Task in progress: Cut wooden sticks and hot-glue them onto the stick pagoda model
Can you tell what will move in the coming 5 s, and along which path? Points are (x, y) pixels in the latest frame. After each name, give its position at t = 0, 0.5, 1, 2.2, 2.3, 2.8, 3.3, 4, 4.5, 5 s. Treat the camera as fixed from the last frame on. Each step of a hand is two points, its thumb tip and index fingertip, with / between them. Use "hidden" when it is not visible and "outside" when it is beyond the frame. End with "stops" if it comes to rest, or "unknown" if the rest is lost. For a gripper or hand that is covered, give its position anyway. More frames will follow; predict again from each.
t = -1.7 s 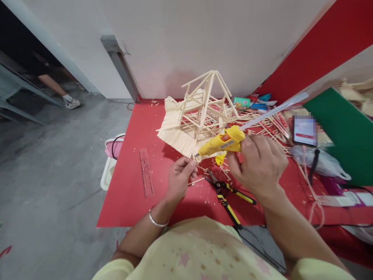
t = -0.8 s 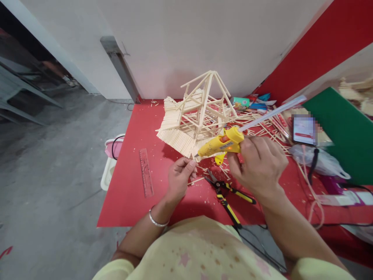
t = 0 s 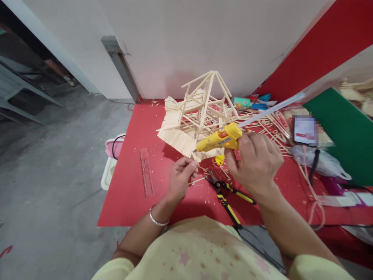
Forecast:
yellow hot glue gun: (223, 138) (223, 139) (223, 139) (225, 139) (225, 139) (225, 140) (234, 146) (267, 178) stops
right hand: (230, 148)/(234, 137) (232, 149)/(233, 138) (232, 150)/(232, 138) (231, 150)/(236, 137) (231, 150)/(236, 137) (230, 150)/(237, 137) (233, 156)/(245, 144) (260, 185)/(270, 191) (228, 170)/(230, 167) (203, 163)/(205, 160)

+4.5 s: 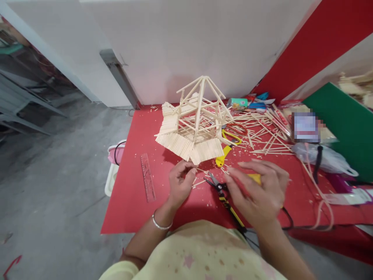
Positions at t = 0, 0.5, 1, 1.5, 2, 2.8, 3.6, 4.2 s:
right hand: (225, 172)/(226, 169) (201, 166)/(203, 163) (202, 162)/(204, 158) (201, 163)/(204, 158) stops

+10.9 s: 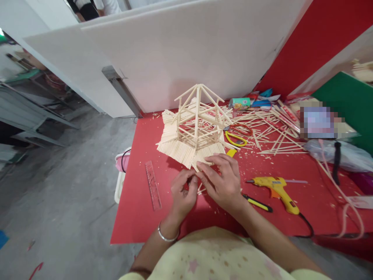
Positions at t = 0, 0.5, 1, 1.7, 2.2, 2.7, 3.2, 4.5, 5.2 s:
left hand: (196, 178)/(199, 175) (195, 178)/(199, 174) (195, 177)/(199, 173) (193, 178)/(198, 174) (195, 178)/(199, 174) (194, 176)/(198, 174) (194, 190)/(194, 191) (195, 186)/(195, 192) (185, 186)/(186, 190)
right hand: (202, 173)/(199, 163) (202, 173)/(199, 163) (203, 173)/(200, 163) (208, 182)/(203, 172) unknown

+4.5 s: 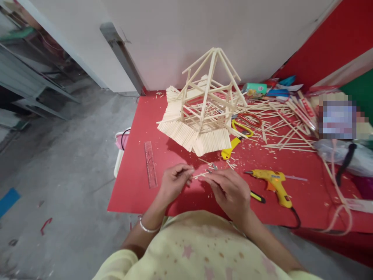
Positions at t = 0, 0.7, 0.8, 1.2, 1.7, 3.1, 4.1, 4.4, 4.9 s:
small wooden stick offcut: hidden (185, 168) (185, 168) (189, 173) (191, 169) (193, 155) stops
left hand: (194, 169)/(193, 175) (183, 169)/(183, 173) (183, 169)/(183, 168) (189, 164)/(189, 170) (189, 161)/(188, 167) (192, 153)/(193, 160) stops
right hand: (210, 181)/(205, 177) (192, 167)/(194, 168) (192, 166)/(194, 168) (195, 176)/(189, 172) (198, 174)/(196, 174) (199, 162)/(197, 157) (198, 160)/(198, 151) stops

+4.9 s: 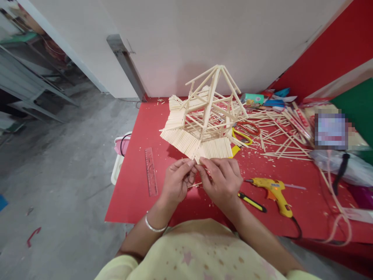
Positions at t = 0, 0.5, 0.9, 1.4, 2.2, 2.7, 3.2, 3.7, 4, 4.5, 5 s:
yellow hot glue gun: (274, 187) (274, 187) (274, 187) (274, 187) (272, 187) (295, 184) (254, 154) (236, 149) (235, 149) (235, 149) (239, 152)
small wooden stick offcut: (196, 162) (195, 162) (201, 182) (208, 180) (208, 179) (198, 175) (194, 164) stops
left hand: (194, 161)/(194, 166) (192, 164)/(194, 167) (201, 180)/(201, 184) (207, 183)/(205, 182) (208, 181)/(205, 180) (200, 177)/(196, 176) (196, 168)/(195, 172) stops
right hand: (200, 168)/(201, 159) (201, 170)/(195, 165) (208, 191)/(203, 186) (231, 214)/(244, 192) (274, 198)/(279, 190) (283, 198)/(290, 199) (240, 164)/(260, 165) (235, 161)/(248, 153) (237, 161)/(247, 154) (237, 161)/(246, 154) (238, 162)/(251, 157)

